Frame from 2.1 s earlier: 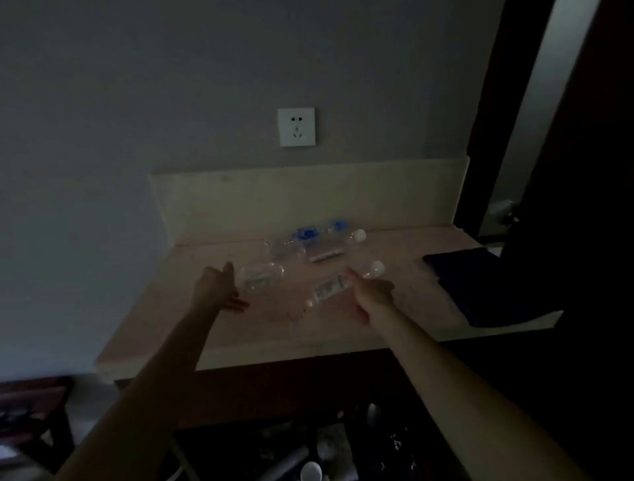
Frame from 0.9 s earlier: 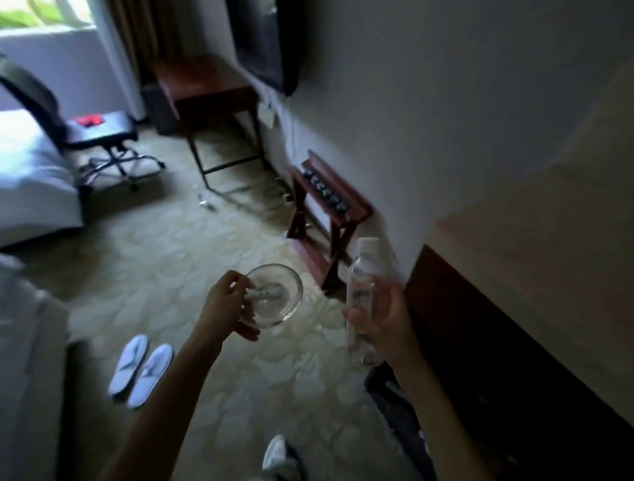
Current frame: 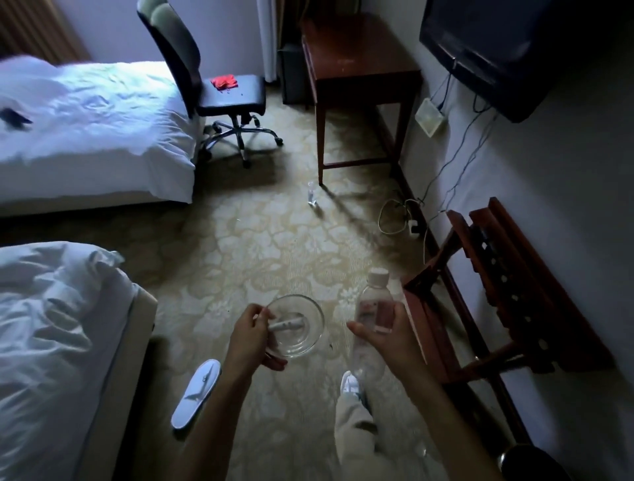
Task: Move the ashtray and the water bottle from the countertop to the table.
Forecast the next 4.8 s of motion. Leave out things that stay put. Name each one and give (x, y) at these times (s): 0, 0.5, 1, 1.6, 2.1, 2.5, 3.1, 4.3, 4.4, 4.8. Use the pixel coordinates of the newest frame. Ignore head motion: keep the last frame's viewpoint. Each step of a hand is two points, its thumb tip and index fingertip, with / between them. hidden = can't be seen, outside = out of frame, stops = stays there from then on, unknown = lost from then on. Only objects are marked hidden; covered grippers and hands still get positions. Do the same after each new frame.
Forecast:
clear glass ashtray: (293, 325) (260, 164) (258, 75) (306, 36) (346, 45) (353, 57) (352, 52) hidden hidden hidden
clear bottle with white cap: (372, 320) (309, 162) (300, 77) (338, 48) (362, 46) (360, 52) (358, 58) hidden hidden hidden
left hand: (267, 310)/(276, 320) (239, 165)/(248, 170) (247, 73)/(250, 79) (301, 35)/(302, 39) (346, 41)/(347, 46) (351, 57)/(356, 58) (349, 47)/(345, 56) (303, 127)/(300, 127) (301, 137)/(300, 135) (304, 192)/(303, 193)
right hand: (347, 325)/(373, 305) (294, 161)/(308, 156) (287, 69)/(303, 71) (328, 43)/(341, 43) (354, 43)/(367, 43) (352, 47)/(366, 52) (345, 62)/(360, 61) (230, 143)/(228, 146) (228, 150)/(227, 152) (214, 174)/(215, 168)

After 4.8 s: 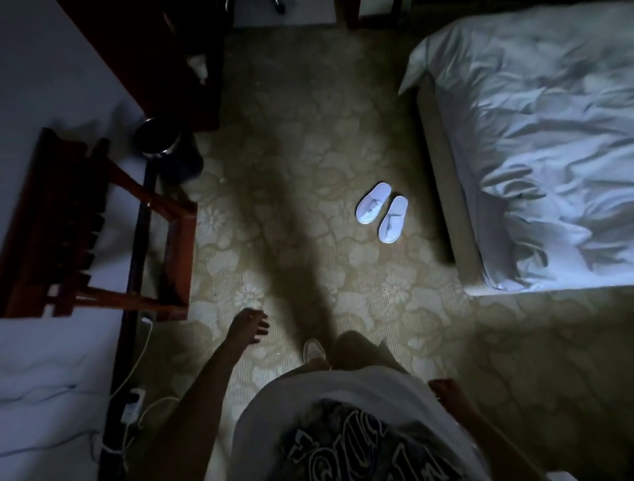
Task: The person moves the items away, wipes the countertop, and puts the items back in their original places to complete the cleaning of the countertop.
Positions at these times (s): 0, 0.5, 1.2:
left hand: (264, 312)/(267, 319) (239, 210)/(244, 215) (242, 1)/(245, 11)
right hand: (432, 394)/(432, 398) (367, 166)/(365, 166) (339, 30)/(343, 39)

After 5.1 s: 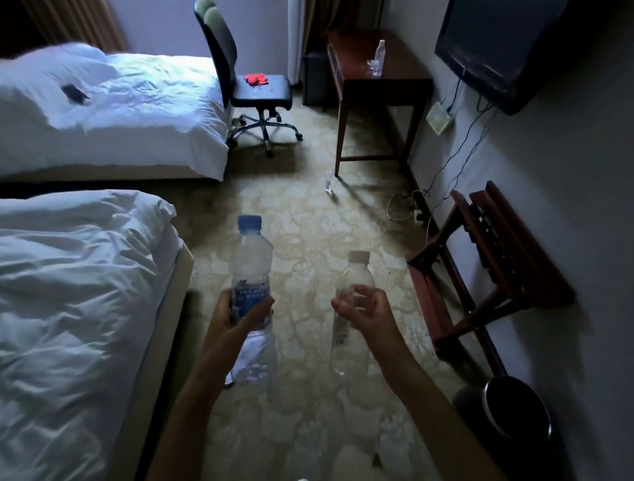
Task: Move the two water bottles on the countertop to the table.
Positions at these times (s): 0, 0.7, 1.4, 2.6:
clear bottle with white cap: (352, 315) (294, 131) (311, 62) (363, 53)
bottle with blue cap and label: (252, 301) (245, 126) (285, 50) (360, 49)
left hand: (275, 308)/(259, 305) (255, 124)/(248, 123) (290, 52)/(288, 53) (356, 54)/(362, 49)
right hand: (332, 304)/(351, 288) (285, 120)/(294, 120) (304, 52)/(315, 63) (355, 55)/(366, 55)

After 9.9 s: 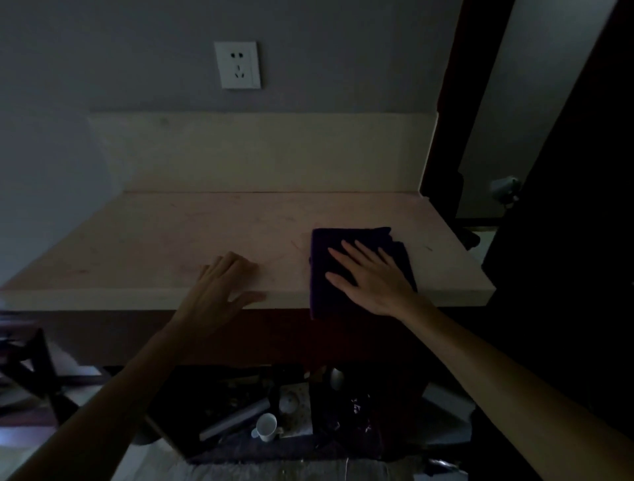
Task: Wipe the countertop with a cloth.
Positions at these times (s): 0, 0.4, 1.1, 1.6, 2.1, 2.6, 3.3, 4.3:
folded dark purple cloth: (361, 272) (330, 213) (323, 273) (293, 205) (286, 256) (258, 235) (231, 253) (218, 209)
left hand: (264, 293)/(256, 270) (260, 291)/(256, 274) (255, 296)/(253, 275) (253, 296)/(254, 274) (208, 309)/(205, 279) (167, 293)/(163, 276) (167, 294)/(162, 276) (162, 300)/(165, 276)
right hand: (330, 273)/(332, 248) (303, 213)/(310, 201) (295, 278)/(299, 250) (268, 206)/(276, 196) (255, 261)/(261, 238) (225, 237)/(235, 221) (195, 258)/(204, 235) (186, 210)/(199, 199)

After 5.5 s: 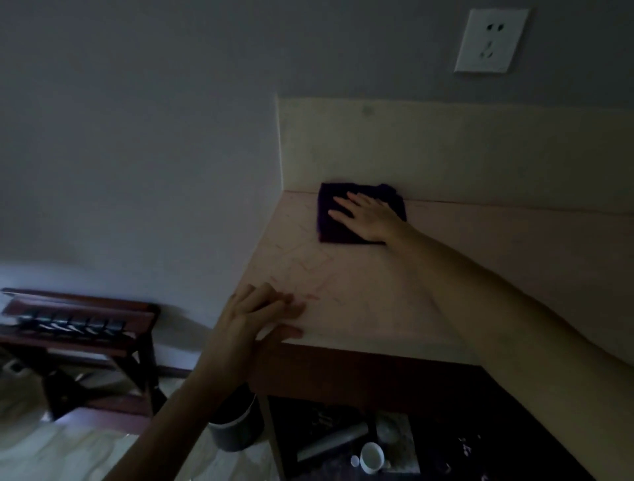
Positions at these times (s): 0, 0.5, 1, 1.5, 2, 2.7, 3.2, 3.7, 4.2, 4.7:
folded dark purple cloth: (361, 213) (359, 304) (309, 214) (286, 267) (283, 262) (318, 213) (532, 229) outside (531, 245) (327, 226)
left hand: (299, 329)/(300, 308) (256, 330)/(256, 305) (253, 321)/(256, 312) (243, 347)/(197, 284) (258, 332)/(240, 304) (435, 334)/(425, 298) (498, 354)/(478, 307) (501, 350)/(463, 313) (496, 349)/(466, 311) (473, 350)/(454, 304)
right hand: (331, 214)/(338, 201) (319, 309)/(321, 271) (278, 214)/(288, 201) (246, 273)/(255, 243) (244, 269)/(251, 239) (297, 217)/(292, 201) (516, 230)/(500, 212) outside (512, 251)/(487, 226) (316, 239)/(292, 221)

